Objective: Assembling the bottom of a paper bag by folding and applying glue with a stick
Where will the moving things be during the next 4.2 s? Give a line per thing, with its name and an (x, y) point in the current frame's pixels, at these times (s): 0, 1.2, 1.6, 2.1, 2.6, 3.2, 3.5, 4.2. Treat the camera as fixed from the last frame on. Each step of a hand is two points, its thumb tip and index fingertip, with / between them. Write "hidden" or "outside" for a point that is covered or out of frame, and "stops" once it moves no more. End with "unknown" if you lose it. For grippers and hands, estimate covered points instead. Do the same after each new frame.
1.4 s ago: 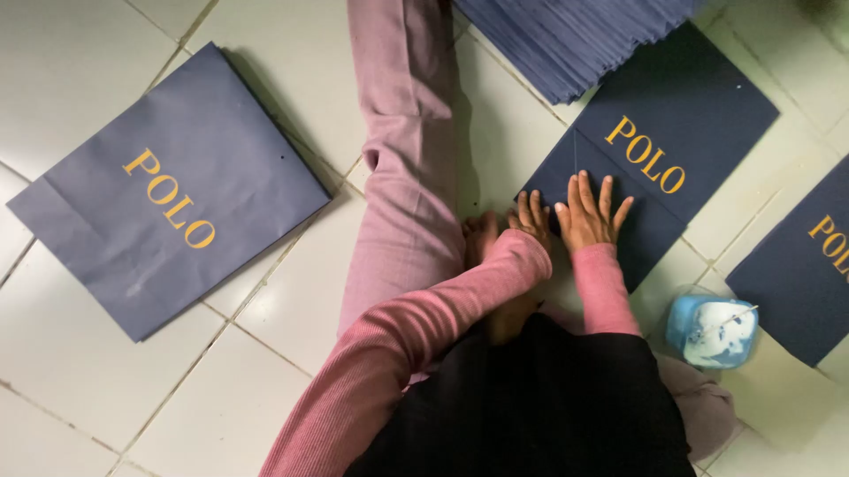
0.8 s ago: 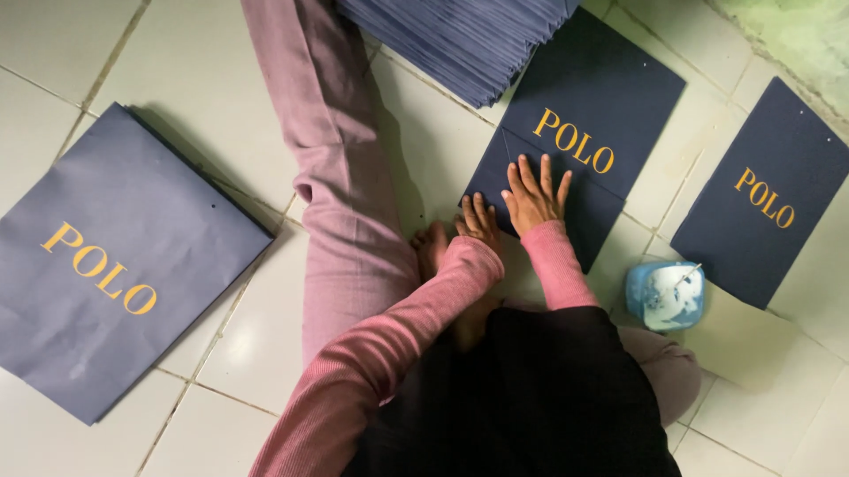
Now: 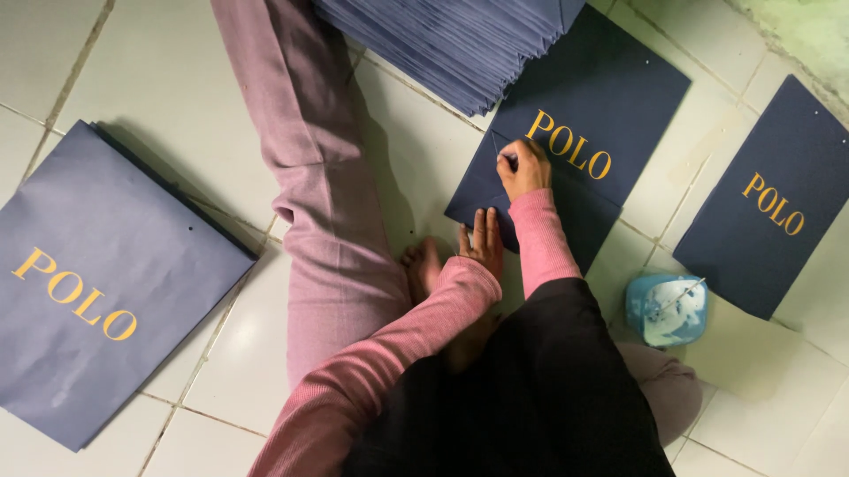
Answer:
navy POLO paper bag: (570, 146) (569, 156) (568, 152) (565, 151) (565, 151) (566, 148) (569, 149) (553, 165)
left hand: (492, 241)/(494, 220) (512, 252)/(521, 233) (504, 267)/(525, 234) (504, 263)/(523, 234) (502, 268)/(522, 234) (502, 271)/(522, 234) (505, 270)/(525, 234) (467, 210)/(456, 182)
right hand: (498, 158)/(503, 152) (559, 252)/(569, 241) (554, 232)/(564, 221) (571, 283)/(576, 275) (583, 226)/(584, 219) (585, 216)/(592, 215) (559, 231)/(566, 217) (550, 264)/(591, 249)

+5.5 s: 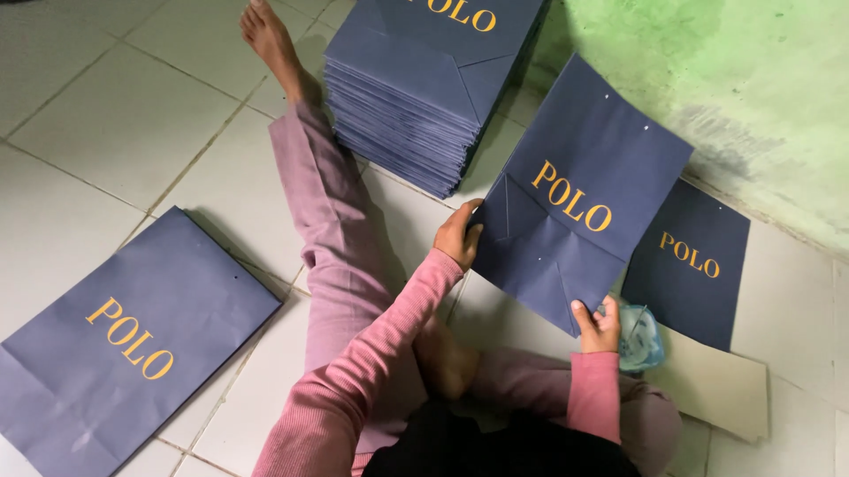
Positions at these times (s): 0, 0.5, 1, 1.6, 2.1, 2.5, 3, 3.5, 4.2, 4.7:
navy POLO paper bag: (573, 199) (551, 1) outside (381, 77) stops
navy POLO paper bag: (690, 258) (690, 258) (690, 258) (690, 258) (710, 244) (671, 239) (660, 246) (710, 238) (499, 241) (500, 242)
beige cardboard insert: (696, 383) (696, 383) (696, 383) (696, 383) (696, 383) (696, 383) (678, 364) (710, 345) (672, 333) (654, 333)
left hand: (481, 226)/(482, 200) (423, 69)/(416, 33) (401, 46)/(382, 16) (444, 35)/outside (671, 218)/(683, 203) (636, 268)/(629, 258) (629, 261)/(622, 254) (572, 223)/(574, 217) (437, 257)/(432, 242) (439, 280)/(442, 263)
right hand: (578, 302)/(593, 292) (580, 156)/(601, 141) (489, 82)/(518, 55) (537, 91)/(572, 67) (766, 310)/(787, 306) (726, 316)/(751, 316) (738, 302)/(745, 293) (823, 294)/(825, 270) (611, 302)/(625, 283) (669, 383)/(677, 381)

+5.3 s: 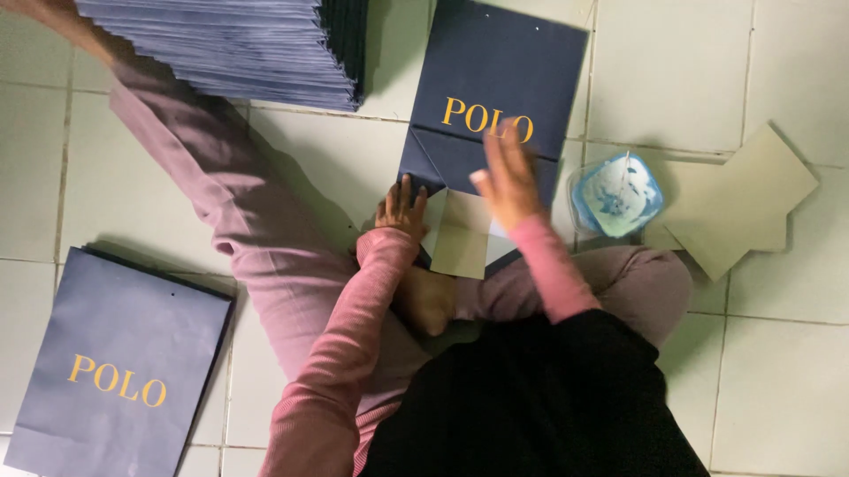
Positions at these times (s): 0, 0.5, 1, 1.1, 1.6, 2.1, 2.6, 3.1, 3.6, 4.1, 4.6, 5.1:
navy POLO paper bag: (488, 126) (478, 119) (477, 122) (476, 122) (480, 127) (477, 130) (468, 129) (464, 131) (476, 131) (488, 126) (483, 132) (470, 106)
beige cardboard insert: (740, 201) (740, 201) (740, 201) (740, 201) (740, 201) (740, 201) (740, 201) (740, 201) (740, 201) (730, 201) (822, 173) (497, 184)
left hand: (424, 231)/(422, 190) (443, 233)/(420, 189) (438, 223)/(418, 189) (437, 225)/(417, 187) (449, 227)/(426, 181) (439, 218)/(428, 178) (425, 196)/(432, 178) (368, 186)/(360, 144) (380, 197)/(392, 146) (382, 216)/(394, 154) (390, 214)/(389, 155) (385, 208)/(382, 153)
right hand: (479, 168)/(489, 129) (462, 156)/(490, 130) (462, 221)/(463, 211) (461, 232)/(466, 194) (479, 174)/(492, 122) (520, 162)/(548, 120) (552, 156)/(555, 102) (559, 167)/(560, 112) (544, 155)/(561, 100) (715, 255)/(741, 268) (848, 221)/outside (597, 179)/(596, 171)

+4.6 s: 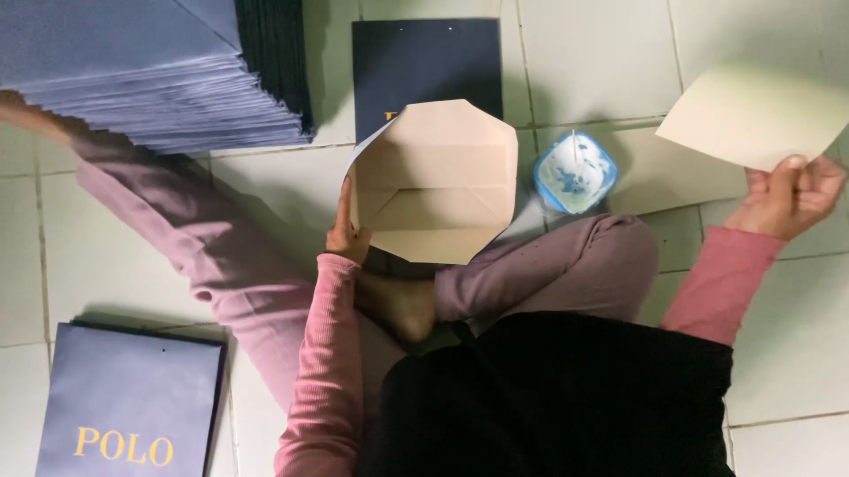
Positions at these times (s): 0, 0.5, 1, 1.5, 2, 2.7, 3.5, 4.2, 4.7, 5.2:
navy POLO paper bag: (430, 140) (416, 118) (416, 136) (416, 139) (421, 140) stops
beige cardboard insert: (756, 117) (455, 188) (428, 191) (424, 193) (434, 189) (433, 188) (439, 190) stops
thin glue stick: (574, 146) (574, 146) (574, 146) (574, 146) (574, 146) (574, 146) (578, 151) (577, 159) (571, 150) (425, 187)
left hand: (360, 235)/(348, 179) (354, 230)/(340, 179) (357, 233)/(342, 179) (370, 223)/(358, 181) (417, 231)/(420, 187) (425, 235)/(414, 183) (427, 236)/(421, 200) (426, 225)/(424, 201) (422, 228)/(427, 210) (430, 234)/(425, 223)
right hand: (788, 157)/(809, 164) (546, 164)/(543, 156) (473, 150)/(466, 137) (437, 238)/(419, 185) (452, 231)/(425, 187) (457, 228)/(422, 186) (577, 148)/(577, 143) (577, 155)/(571, 150) (593, 150)/(593, 145) (435, 181)/(430, 177)

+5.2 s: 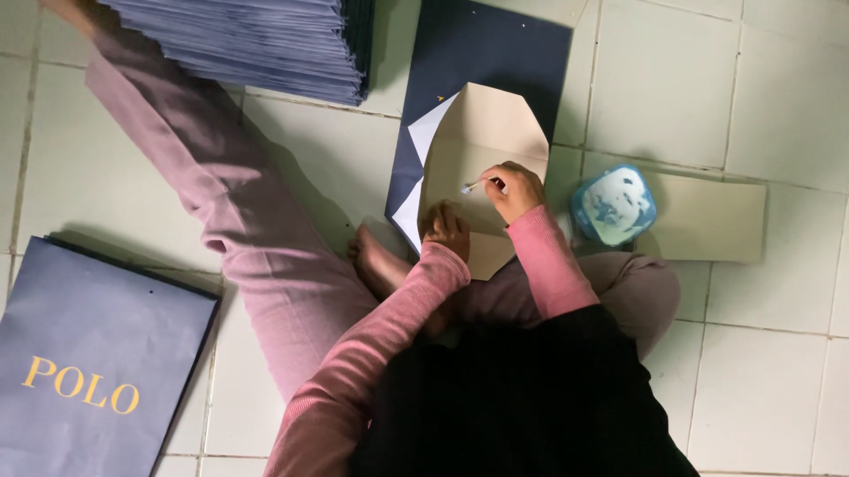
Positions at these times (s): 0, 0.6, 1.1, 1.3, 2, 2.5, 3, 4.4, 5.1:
thin glue stick: (476, 184) (460, 214) (505, 201) (501, 229) (622, 189) (632, 189) (637, 182) (434, 166) (639, 184)
left hand: (457, 231)/(455, 218) (457, 238)/(453, 222) (455, 239)/(452, 217) (455, 237)/(451, 217) (455, 234)/(457, 216) (451, 234)/(457, 219) (451, 242)/(454, 221) (452, 239)/(448, 240) (450, 236)/(450, 231)
right hand: (486, 181)/(482, 175) (477, 216)/(473, 211) (514, 214)/(513, 209) (513, 234)/(513, 231) (627, 190)/(627, 185) (636, 191)/(634, 190) (655, 184)/(658, 178) (454, 160)/(450, 155) (645, 178)/(645, 179)

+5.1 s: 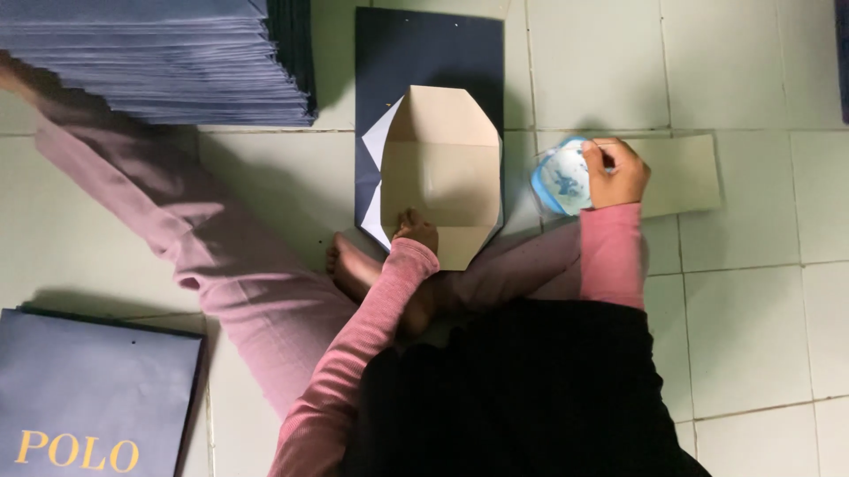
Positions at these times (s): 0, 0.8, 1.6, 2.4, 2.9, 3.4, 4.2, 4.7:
thin glue stick: (578, 150) (575, 178) (427, 179) (419, 187) (585, 159) (580, 158) (479, 161) (615, 160)
right hand: (587, 144)/(587, 145) (586, 184)/(579, 178) (446, 179)/(437, 169) (438, 186)/(427, 183) (594, 166)/(590, 160) (595, 157)/(593, 151) (479, 161)/(478, 162) (614, 165)/(632, 135)

